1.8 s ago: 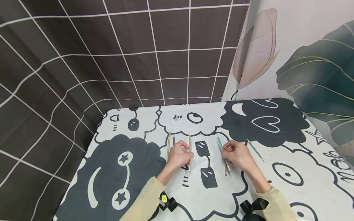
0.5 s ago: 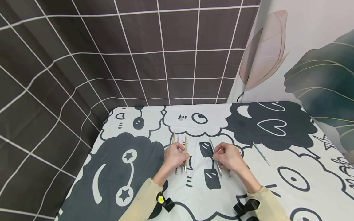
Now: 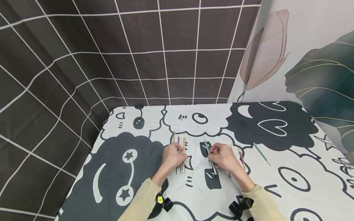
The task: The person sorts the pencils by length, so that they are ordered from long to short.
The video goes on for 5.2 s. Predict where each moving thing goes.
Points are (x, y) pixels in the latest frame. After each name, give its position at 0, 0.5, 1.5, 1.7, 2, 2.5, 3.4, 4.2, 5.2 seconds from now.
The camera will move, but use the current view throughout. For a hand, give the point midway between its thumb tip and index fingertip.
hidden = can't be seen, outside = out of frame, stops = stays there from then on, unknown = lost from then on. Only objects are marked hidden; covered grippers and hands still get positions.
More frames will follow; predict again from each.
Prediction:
teal pencil: (210, 157) (205, 157) (201, 158) (200, 158) (197, 158) (195, 158) (191, 158) stops
right hand: (213, 155) (208, 156) (204, 156) (203, 156) (201, 157) (198, 156) (195, 156) stops

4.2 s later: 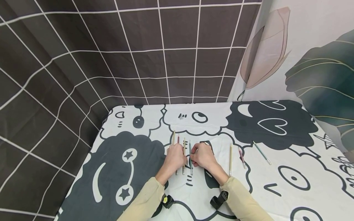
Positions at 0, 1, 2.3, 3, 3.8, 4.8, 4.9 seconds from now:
teal pencil: (191, 158) (190, 157) (201, 156) stops
left hand: (185, 157) (184, 158) (196, 153) (200, 152) (204, 151) (213, 152) (214, 152)
right hand: (194, 156) (194, 156) (203, 155) (211, 154) (225, 153) (237, 152) (237, 152)

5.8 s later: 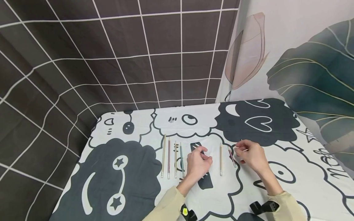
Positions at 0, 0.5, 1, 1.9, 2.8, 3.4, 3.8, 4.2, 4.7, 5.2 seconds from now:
left hand: (212, 155) (216, 156) (218, 156) (222, 157) stops
right hand: (240, 149) (247, 148) (253, 147) (257, 146) (257, 147) (256, 148) stops

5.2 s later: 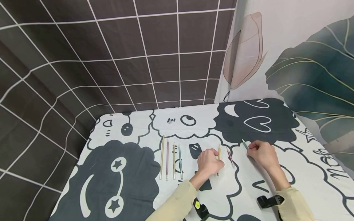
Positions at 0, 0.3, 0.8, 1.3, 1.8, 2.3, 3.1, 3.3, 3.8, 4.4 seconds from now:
shorter yellow pencil: (219, 160) (219, 160) (219, 157) (217, 155) (210, 154) (204, 155) (195, 155) (193, 156) (188, 157) (186, 158)
shorter teal pencil: (249, 150) (248, 150) (246, 150) (244, 149) (238, 150) (231, 153) (219, 155) (216, 155) (212, 156) (206, 158)
left hand: (222, 160) (222, 161) (222, 158) (220, 157) (214, 155) (208, 155) (198, 156) (195, 156) (190, 158) (187, 159)
right hand: (254, 151) (253, 151) (250, 150) (249, 150) (242, 151) (234, 152) (222, 153) (219, 155) (216, 156) (208, 157)

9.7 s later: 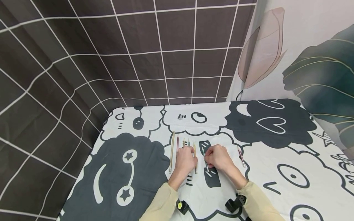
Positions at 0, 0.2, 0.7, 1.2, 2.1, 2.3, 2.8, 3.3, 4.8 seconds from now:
left hand: (197, 156) (197, 156) (195, 159) (195, 157) (198, 159) (198, 159) (197, 160) (196, 160) (178, 150)
right hand: (209, 159) (209, 158) (209, 158) (208, 159) (208, 159) (208, 159) (208, 159) (207, 159) (248, 155)

